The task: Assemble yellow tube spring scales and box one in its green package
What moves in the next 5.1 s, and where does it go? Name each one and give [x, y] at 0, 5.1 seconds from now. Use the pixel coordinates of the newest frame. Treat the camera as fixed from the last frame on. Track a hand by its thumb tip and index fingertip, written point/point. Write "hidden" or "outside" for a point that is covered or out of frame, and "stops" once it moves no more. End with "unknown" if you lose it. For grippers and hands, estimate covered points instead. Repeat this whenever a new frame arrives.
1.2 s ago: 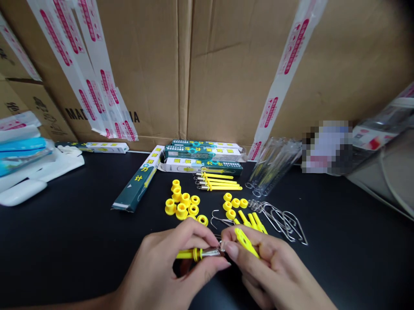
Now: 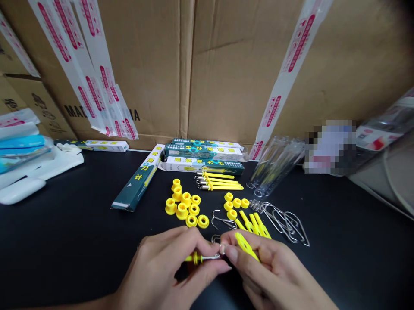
yellow scale rod with spring and hook: [195, 257] [183, 262]
left hand: [215, 254]/[209, 266] [197, 243]/[205, 258]

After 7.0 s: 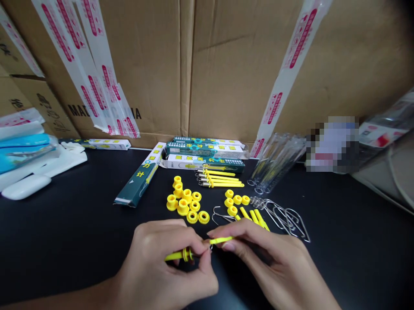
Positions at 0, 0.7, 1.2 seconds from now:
flat yellow slotted plastic piece: [222, 240] [248, 253] [251, 250]
left hand: [200, 245]/[206, 263] [201, 244]/[212, 265] [208, 237]/[223, 247]
right hand: [222, 239]/[211, 244] [215, 247]/[209, 253] [216, 243]/[208, 249]

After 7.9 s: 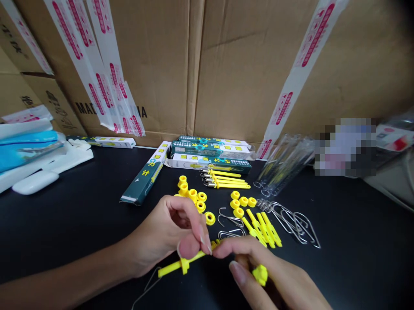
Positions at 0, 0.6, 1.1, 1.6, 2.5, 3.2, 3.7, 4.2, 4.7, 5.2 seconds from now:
yellow scale rod with spring and hook: [185, 263] [185, 263] [185, 263] [187, 257] [205, 246] [202, 237] [201, 238] [199, 240] [204, 238] [203, 238]
flat yellow slotted plastic piece: hidden hidden [273, 240] [259, 260] [276, 268] [270, 252] [272, 252] [272, 256] [271, 247] [275, 254]
left hand: [214, 250]/[195, 243] [221, 253]/[199, 268] [214, 217]/[218, 245] [211, 239]/[226, 237] [222, 246]/[226, 237] [215, 235]/[227, 239] [219, 236]/[228, 239] [216, 240]/[229, 237] [221, 232]/[231, 239] [233, 235]/[230, 237]

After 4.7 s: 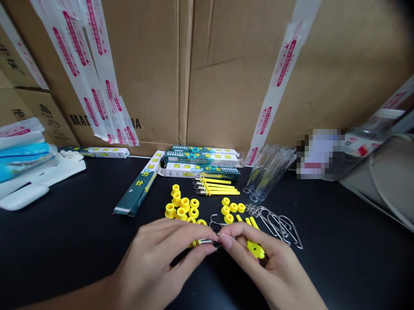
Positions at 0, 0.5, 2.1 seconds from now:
left hand: [211, 238]/[219, 243] [220, 239]/[218, 242] [192, 239]/[202, 243]

